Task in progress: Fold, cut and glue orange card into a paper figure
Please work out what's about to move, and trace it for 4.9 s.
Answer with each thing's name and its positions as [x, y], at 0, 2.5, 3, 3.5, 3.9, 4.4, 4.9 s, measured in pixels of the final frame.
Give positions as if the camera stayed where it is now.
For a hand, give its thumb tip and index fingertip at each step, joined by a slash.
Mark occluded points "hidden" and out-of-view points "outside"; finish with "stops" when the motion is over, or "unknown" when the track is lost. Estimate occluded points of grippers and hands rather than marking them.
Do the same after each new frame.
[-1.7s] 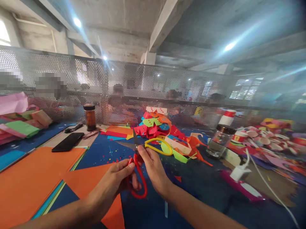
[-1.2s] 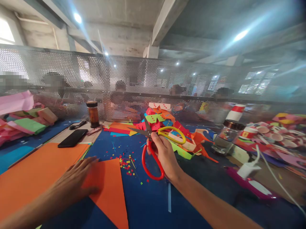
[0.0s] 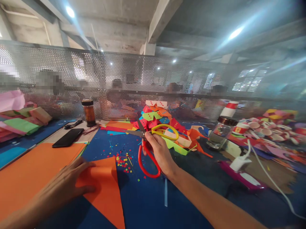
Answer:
scissors with red and yellow handles: [144, 135] [143, 162] [144, 165] [141, 167] stops
folded orange card triangle: [103, 183] [101, 162] [99, 159] [101, 160] [102, 159] [101, 158] [102, 156]
left hand: [92, 182]/[95, 168] [91, 167]/[91, 161] [94, 156]/[93, 139] [100, 177]/[110, 158] [100, 175]/[110, 155] [100, 176]/[110, 157] [102, 172]/[113, 161]
right hand: [146, 131]/[145, 146] [141, 162]/[150, 166] [142, 165]/[149, 171] [140, 167]/[146, 172] stops

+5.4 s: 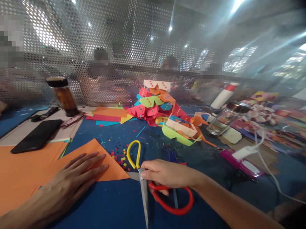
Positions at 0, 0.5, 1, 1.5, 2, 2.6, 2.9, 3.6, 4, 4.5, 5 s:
scissors with red and yellow handles: [143, 175] [144, 175] [143, 174] [142, 173] [143, 176] [141, 177] [140, 177] [139, 178] [139, 177] [137, 178] [135, 179]
left hand: [95, 181]/[110, 168] [94, 182]/[109, 166] [95, 179]/[107, 163] [101, 179]/[115, 161] [100, 178]/[113, 163] [98, 178]/[111, 163] [99, 177]/[112, 162] [99, 177]/[112, 162] [97, 172]/[111, 159] [96, 173]/[108, 157] [96, 172]/[108, 157]
right hand: [142, 176]/[148, 182] [143, 176]/[152, 181] [143, 174]/[149, 180] [142, 174]/[150, 179] [142, 175]/[148, 183] [141, 177]/[149, 183] [140, 177]/[147, 182] [139, 178]/[145, 185] [139, 178]/[144, 183] [137, 179]/[144, 185] [136, 179]/[142, 185]

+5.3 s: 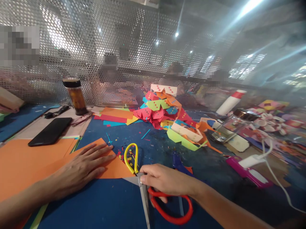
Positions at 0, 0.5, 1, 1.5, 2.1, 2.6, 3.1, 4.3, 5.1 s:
scissors with red and yellow handles: [142, 179] [142, 179] [140, 179] [140, 180] [139, 180] [139, 181] [137, 182] [136, 183] [134, 184]
left hand: [103, 171]/[115, 156] [102, 167]/[113, 152] [99, 163]/[110, 150] [99, 163]/[110, 150] [100, 164]/[110, 150] [100, 165]/[109, 148] [100, 165]/[109, 149] [101, 167]/[110, 149] [103, 167]/[110, 148]
right hand: [142, 180]/[148, 186] [142, 181]/[148, 186] [140, 180]/[146, 186] [140, 182]/[146, 188] [139, 181]/[145, 187] [138, 183]/[144, 189] [137, 184]/[143, 191] [135, 184]/[142, 191] [133, 184]/[140, 190]

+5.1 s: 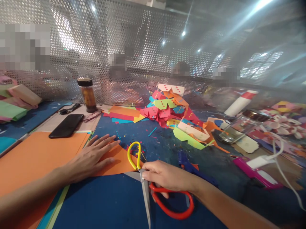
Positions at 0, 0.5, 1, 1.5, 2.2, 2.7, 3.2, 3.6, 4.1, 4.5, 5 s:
scissors with red and yellow handles: [143, 176] [141, 177] [139, 176] [138, 176] [140, 176] [139, 177] [140, 176] [136, 177] [134, 180] [130, 182] [128, 181]
folded orange card triangle: [108, 161] [107, 161] [108, 161] [107, 161] [112, 164] [112, 164] [114, 164] [112, 164] [111, 165] [112, 165] [113, 165]
right hand: [143, 176]/[149, 182] [141, 178]/[148, 183] [139, 177]/[146, 183] [138, 177]/[144, 182] [140, 176]/[148, 182] [138, 178]/[145, 185] [139, 177]/[146, 182] [136, 178]/[143, 182] [134, 181]/[141, 187] [130, 181]/[136, 187] [129, 180]/[132, 188]

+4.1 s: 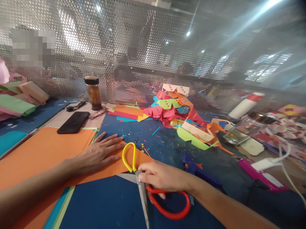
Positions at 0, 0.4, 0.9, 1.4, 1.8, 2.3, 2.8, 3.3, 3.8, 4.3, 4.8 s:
scissors with red and yellow handles: [140, 177] [136, 178] [134, 177] [131, 176] [129, 178] [125, 181] [124, 181] [120, 181] [119, 182] [121, 182] [117, 184]
right hand: [139, 177]/[146, 183] [136, 177]/[141, 183] [134, 177]/[138, 184] [131, 175]/[136, 183] [129, 177]/[134, 185] [124, 180]/[129, 188] [122, 181]/[128, 191] [120, 179]/[124, 191] [119, 180]/[123, 192] [121, 181]/[125, 191] [118, 182]/[123, 192]

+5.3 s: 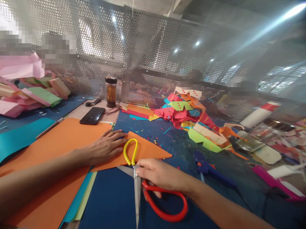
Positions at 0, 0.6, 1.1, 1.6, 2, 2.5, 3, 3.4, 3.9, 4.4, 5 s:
scissors with red and yellow handles: [137, 172] [136, 173] [136, 173] [137, 172] [136, 172] [133, 173] [138, 174] [134, 175] [133, 174] [132, 175] [129, 176]
left hand: [122, 148]/[131, 141] [121, 146]/[130, 140] [121, 149]/[131, 142] [122, 149]/[130, 142] [121, 150]/[132, 143] [121, 151]/[130, 143] [124, 155]/[131, 142] [122, 158]/[130, 143] [118, 159]/[129, 142] [116, 158]/[129, 140] [113, 159]/[127, 138]
right hand: [136, 171]/[142, 179] [136, 172]/[142, 180] [137, 173]/[142, 180] [137, 172]/[143, 180] [136, 174]/[140, 180] [133, 174]/[139, 181] [137, 173]/[142, 180] [135, 174]/[141, 182] [133, 174]/[140, 181] [132, 176]/[140, 184] [129, 175]/[135, 185]

